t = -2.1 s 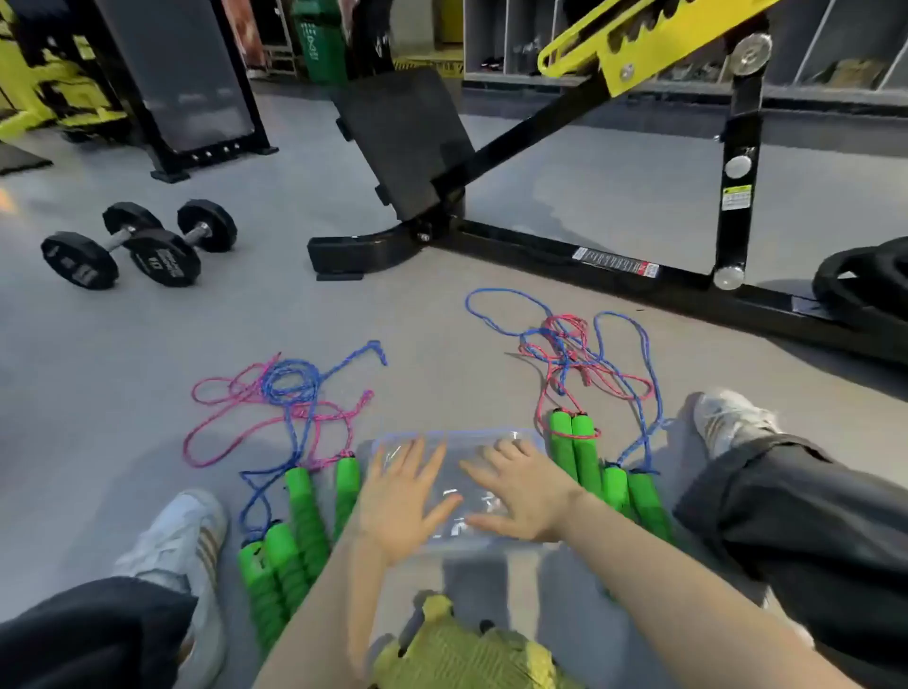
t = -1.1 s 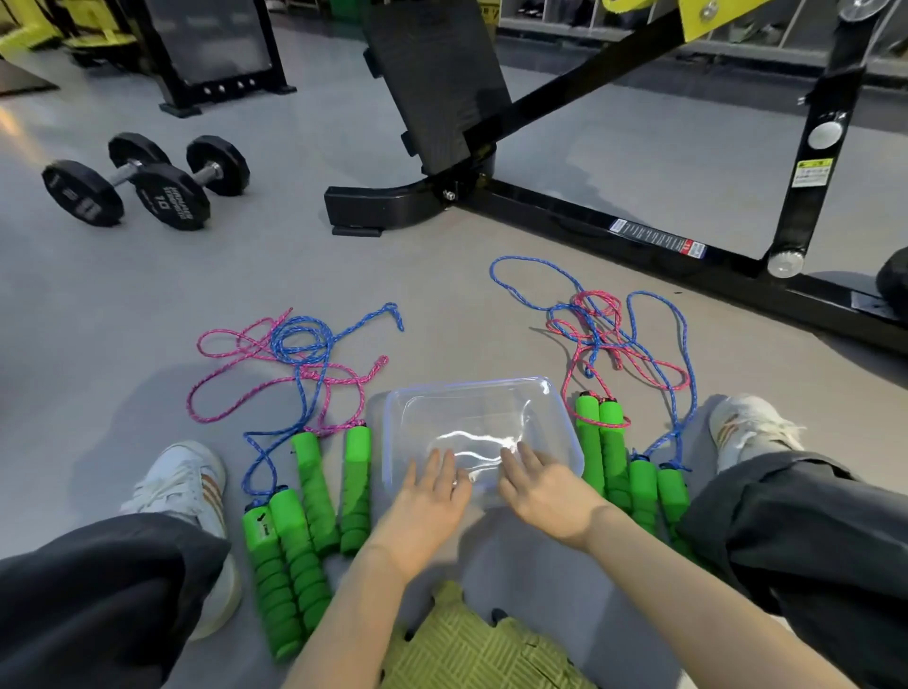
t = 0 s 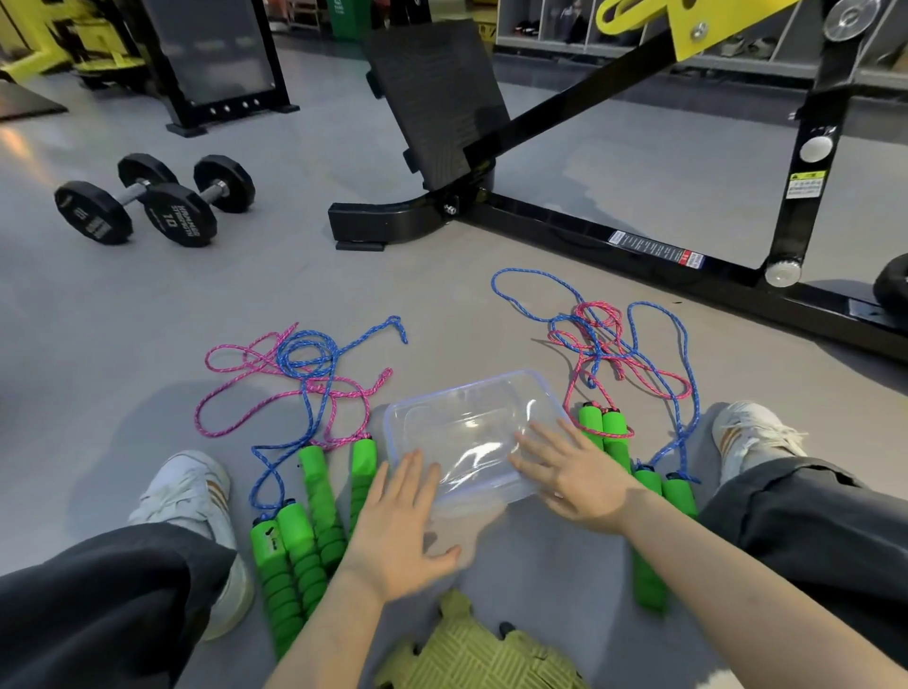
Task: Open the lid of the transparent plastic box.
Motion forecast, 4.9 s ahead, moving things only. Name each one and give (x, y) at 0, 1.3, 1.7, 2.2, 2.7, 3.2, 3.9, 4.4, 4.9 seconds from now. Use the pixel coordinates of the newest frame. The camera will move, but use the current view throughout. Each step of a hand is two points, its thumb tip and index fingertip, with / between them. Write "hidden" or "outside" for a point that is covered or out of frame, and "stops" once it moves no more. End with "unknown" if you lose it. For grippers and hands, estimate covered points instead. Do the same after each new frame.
clear plastic lid with blue rim: (475, 435) (496, 425) (493, 430) (477, 422) (487, 423) (485, 428) (484, 430) (482, 431) (482, 415)
transparent plastic box: (477, 452) (496, 440) (493, 447) (477, 438) (487, 439) (485, 443) (483, 447) (482, 445) (481, 431)
left hand: (461, 561)/(428, 504) (423, 575)/(444, 533) (491, 549)/(467, 496) (511, 566)/(502, 489) (467, 514)/(475, 460) (449, 502)/(453, 491) (494, 498)/(464, 475) (450, 567)/(465, 496) (453, 510)/(468, 491)
right hand: (544, 495)/(532, 473) (535, 499)/(539, 514) (517, 511)/(513, 491) (548, 456)/(562, 446) (559, 505)/(541, 448) (593, 498)/(568, 471) (605, 528)/(561, 473) (500, 451)/(506, 427) (511, 521)/(503, 468)

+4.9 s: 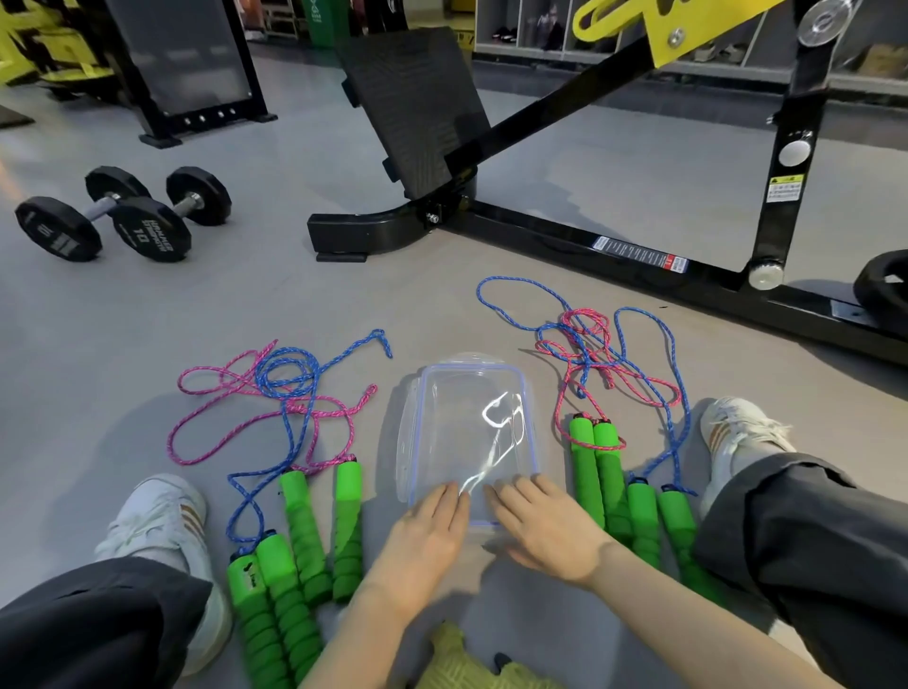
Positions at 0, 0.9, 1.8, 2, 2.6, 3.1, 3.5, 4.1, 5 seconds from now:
clear plastic lid with blue rim: (470, 433) (470, 433) (484, 433) (487, 436) (452, 481) (481, 495) (484, 494) (464, 366) (461, 386)
transparent plastic box: (470, 450) (470, 447) (486, 448) (488, 450) (453, 503) (483, 511) (483, 511) (483, 511) (471, 499)
left hand: (442, 537)/(458, 514) (436, 532)/(435, 531) (474, 596)/(452, 526) (512, 566)/(503, 508) (456, 584)/(426, 495) (383, 489)/(355, 493) (367, 505)/(357, 526) (374, 364)/(364, 363) (414, 508)/(392, 500)
right hand: (503, 545)/(493, 489) (517, 515)/(518, 519) (572, 548)/(561, 501) (536, 481)/(558, 500) (515, 508)/(498, 446) (581, 472)/(594, 467) (594, 482)/(605, 497) (554, 350)/(559, 363) (496, 470)/(514, 477)

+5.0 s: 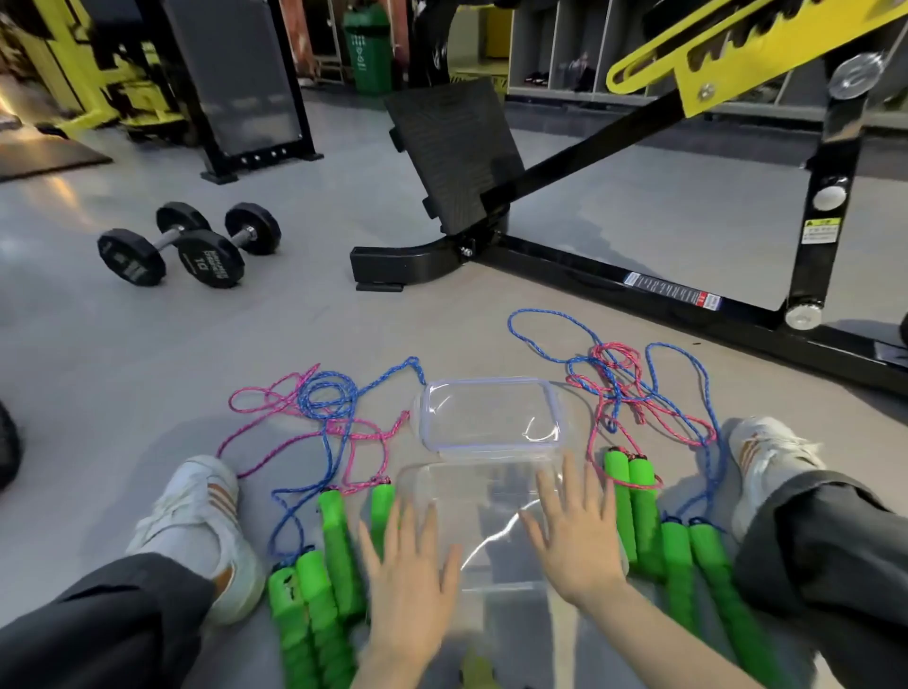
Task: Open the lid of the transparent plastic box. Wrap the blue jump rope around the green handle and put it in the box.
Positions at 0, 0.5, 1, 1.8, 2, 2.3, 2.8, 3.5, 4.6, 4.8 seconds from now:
transparent plastic box: (499, 528) (497, 500) (510, 493) (518, 490) stops
blue jump rope with green handles: (305, 599) (305, 599) (305, 599) (305, 599) (296, 587) (289, 613) (286, 595) (285, 556) (331, 321) (294, 239)
left hand: (448, 532)/(424, 523) (486, 554)/(453, 494) (460, 583)/(444, 506) outside/(320, 637) outside/(310, 643) (302, 687)/(311, 615) (300, 669)/(315, 603) (263, 600)/(306, 545) (230, 348)/(323, 311) (166, 263)/(273, 225)
right hand: (527, 500)/(544, 508) (540, 504)/(574, 457) (501, 540)/(515, 526) (368, 611)/(336, 573) (376, 632)/(386, 606) (329, 575)/(285, 563) (336, 558)/(280, 560) (346, 554)/(302, 512) (611, 198)/(595, 208) (669, 95)/(651, 104)

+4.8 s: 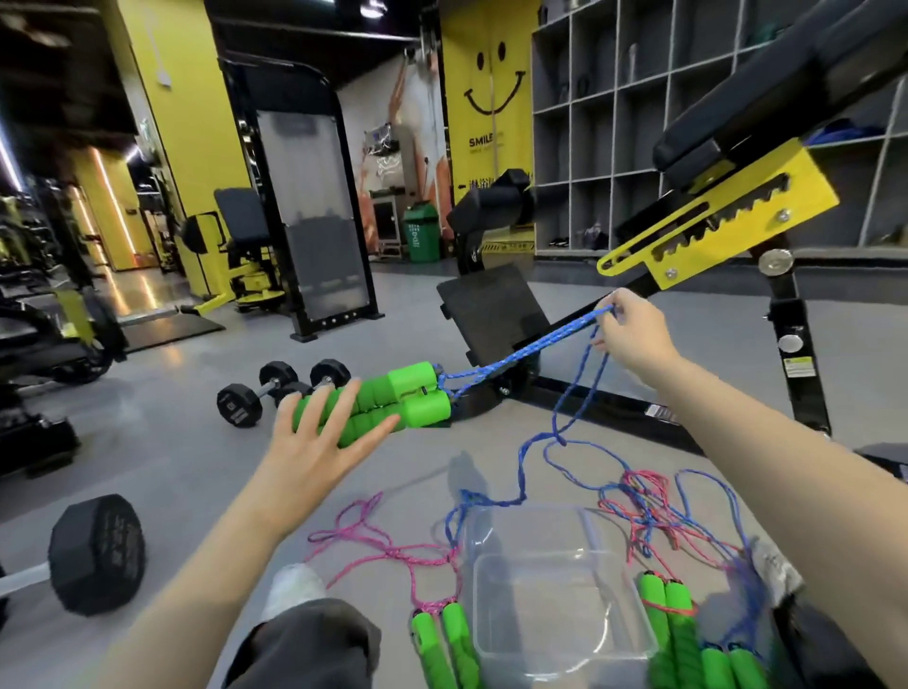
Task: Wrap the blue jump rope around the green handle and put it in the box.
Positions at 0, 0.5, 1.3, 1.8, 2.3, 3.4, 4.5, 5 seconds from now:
blue jump rope with green handles: (390, 402) (411, 400) (412, 379) (366, 321) (415, 378) (487, 412) (527, 463) (535, 461)
left hand: (332, 421)/(383, 397) (359, 416)/(406, 391) (368, 408)/(408, 377) (325, 348)/(360, 315) (359, 395)/(409, 366) (426, 429)/(465, 404) (486, 465)/(509, 452) (492, 459)/(510, 438)
right hand: (606, 310)/(598, 314) (648, 185)/(637, 179) (510, 351)/(522, 365) (539, 166)/(534, 166) (593, 359)/(579, 354) (559, 416)/(550, 394) (519, 398)/(528, 417) (522, 404)/(530, 426)

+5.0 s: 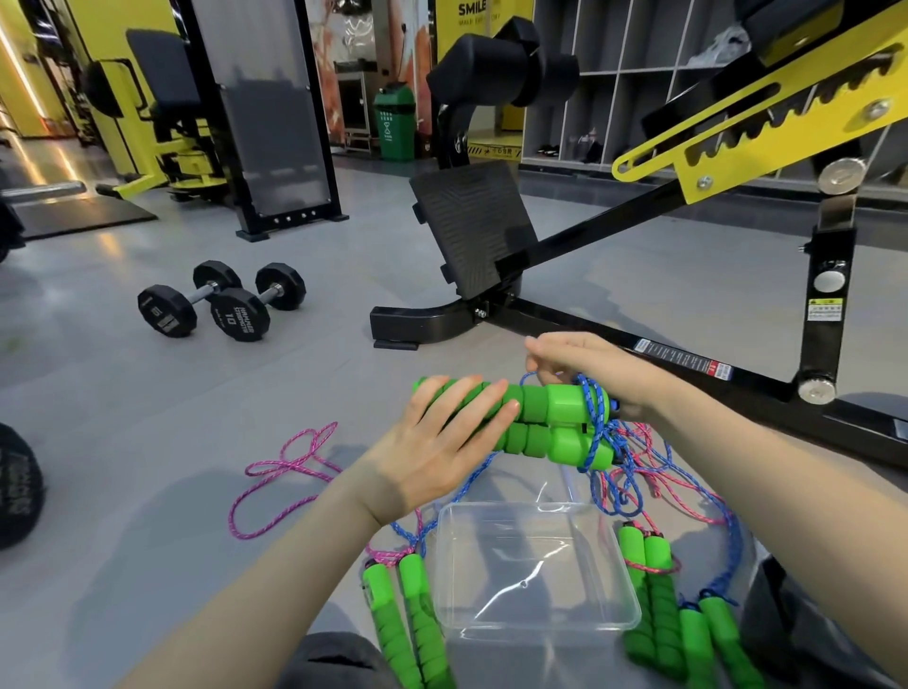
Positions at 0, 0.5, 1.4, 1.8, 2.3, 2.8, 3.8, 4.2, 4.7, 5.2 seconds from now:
blue jump rope with green handles: (536, 422) (485, 390) (538, 429) (535, 414) (479, 376) (443, 324) (397, 307) (402, 348) (504, 435) (501, 332)
left hand: (477, 416)/(504, 390) (434, 396)/(460, 370) (478, 426)/(507, 399) (468, 412)/(495, 386) (413, 383)/(442, 353) (374, 346)/(399, 309) (347, 357)/(335, 307) (341, 374)/(362, 336) (441, 423)/(477, 400) (412, 362)/(435, 312)
right hand: (521, 340)/(529, 372) (521, 441)/(503, 473) (509, 331)/(529, 357) (519, 379)/(497, 411) (529, 416)/(512, 454) (548, 382)/(530, 384) (611, 327)/(624, 354) (594, 337)/(598, 359) (555, 202)/(557, 234) (570, 357)/(568, 376)

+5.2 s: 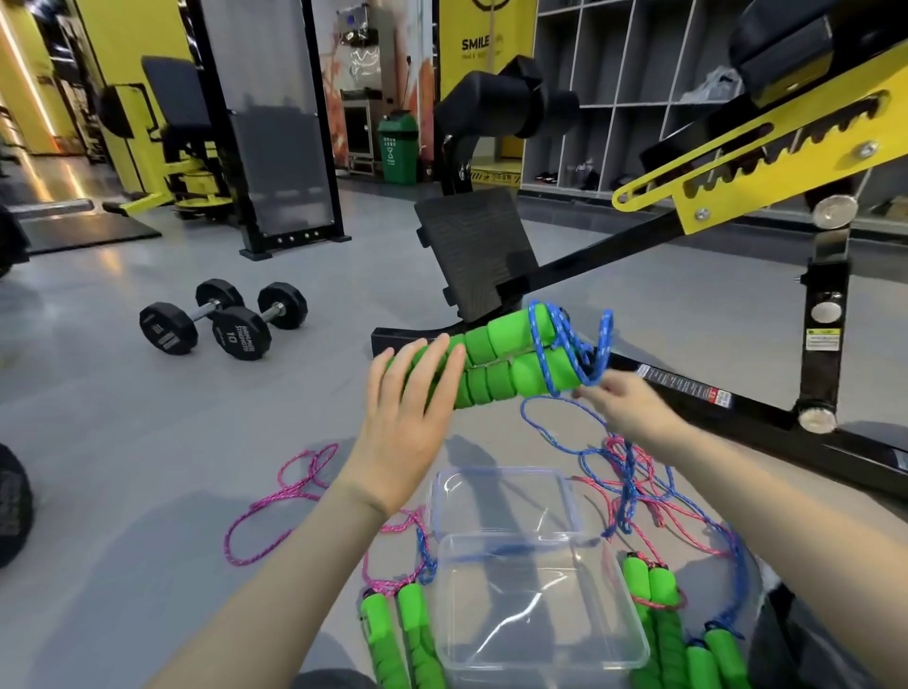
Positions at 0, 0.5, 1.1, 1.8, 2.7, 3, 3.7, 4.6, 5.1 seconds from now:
blue jump rope with green handles: (508, 358) (449, 369) (542, 428) (503, 354) (473, 381) (501, 407) (547, 371) (507, 399) (557, 403)
left hand: (419, 386)/(445, 339) (371, 391)/(402, 355) (467, 418)/(499, 392) (421, 369)/(452, 334) (402, 385)/(436, 356) (428, 403)/(463, 375) (463, 370)/(499, 344) (437, 395)/(471, 371) (466, 397)/(509, 370)
right hand: (575, 384)/(573, 403) (533, 435)/(548, 456) (529, 344)/(564, 361) (536, 391)/(536, 443) (610, 359)/(563, 342) (581, 283)/(567, 275) (537, 398)/(546, 409) (599, 333)/(587, 345) (585, 329)/(582, 332)

